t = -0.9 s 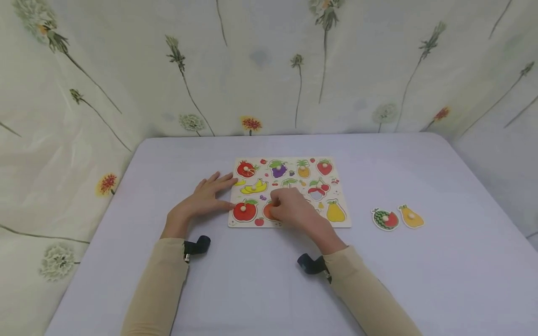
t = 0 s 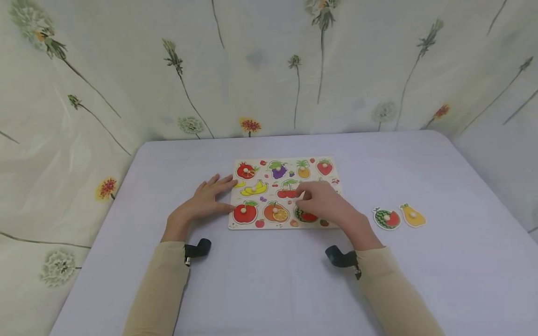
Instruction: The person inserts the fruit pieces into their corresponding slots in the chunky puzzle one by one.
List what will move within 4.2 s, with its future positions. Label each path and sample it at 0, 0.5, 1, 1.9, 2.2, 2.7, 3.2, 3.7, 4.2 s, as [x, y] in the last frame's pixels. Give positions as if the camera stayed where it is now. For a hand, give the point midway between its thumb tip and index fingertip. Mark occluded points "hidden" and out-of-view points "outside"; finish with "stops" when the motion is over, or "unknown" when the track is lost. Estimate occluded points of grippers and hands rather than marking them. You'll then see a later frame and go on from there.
watermelon puzzle piece: [387, 218] [387, 218] [387, 218] [387, 218] [389, 218] [387, 218] [379, 215] [363, 209] [341, 208]
right hand: [304, 200] [322, 199] [341, 199] [385, 214] [396, 216] [396, 217] [384, 213] [366, 207] [346, 206]

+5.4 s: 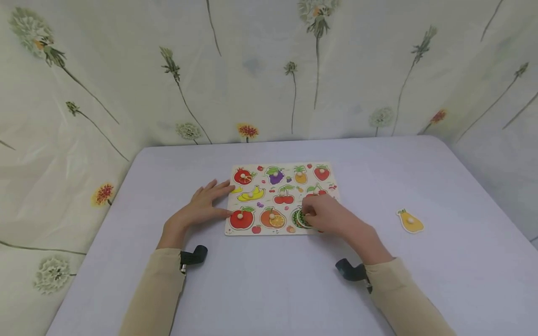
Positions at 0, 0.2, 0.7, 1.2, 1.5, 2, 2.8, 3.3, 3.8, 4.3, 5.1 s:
yellow pear puzzle piece: [410, 221] [410, 221] [410, 221] [410, 221] [410, 221] [410, 221] [410, 221] [410, 221] [414, 220] [409, 218] [400, 215]
right hand: [314, 217] [309, 217] [306, 218] [306, 217] [313, 212] [333, 205] [372, 202] [393, 204] [416, 218] [416, 218] [402, 215]

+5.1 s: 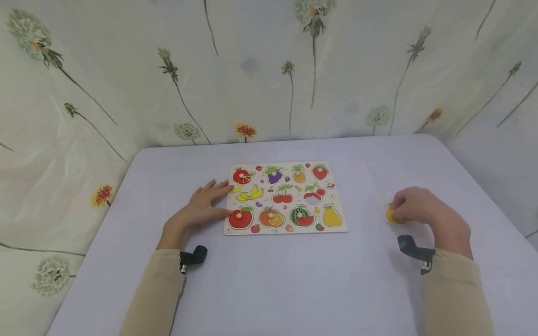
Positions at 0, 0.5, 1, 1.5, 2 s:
yellow pear puzzle piece: [395, 215] [381, 210] [360, 209] [347, 213] hidden
right hand: [399, 213] [385, 209] [367, 210] [354, 212] unknown

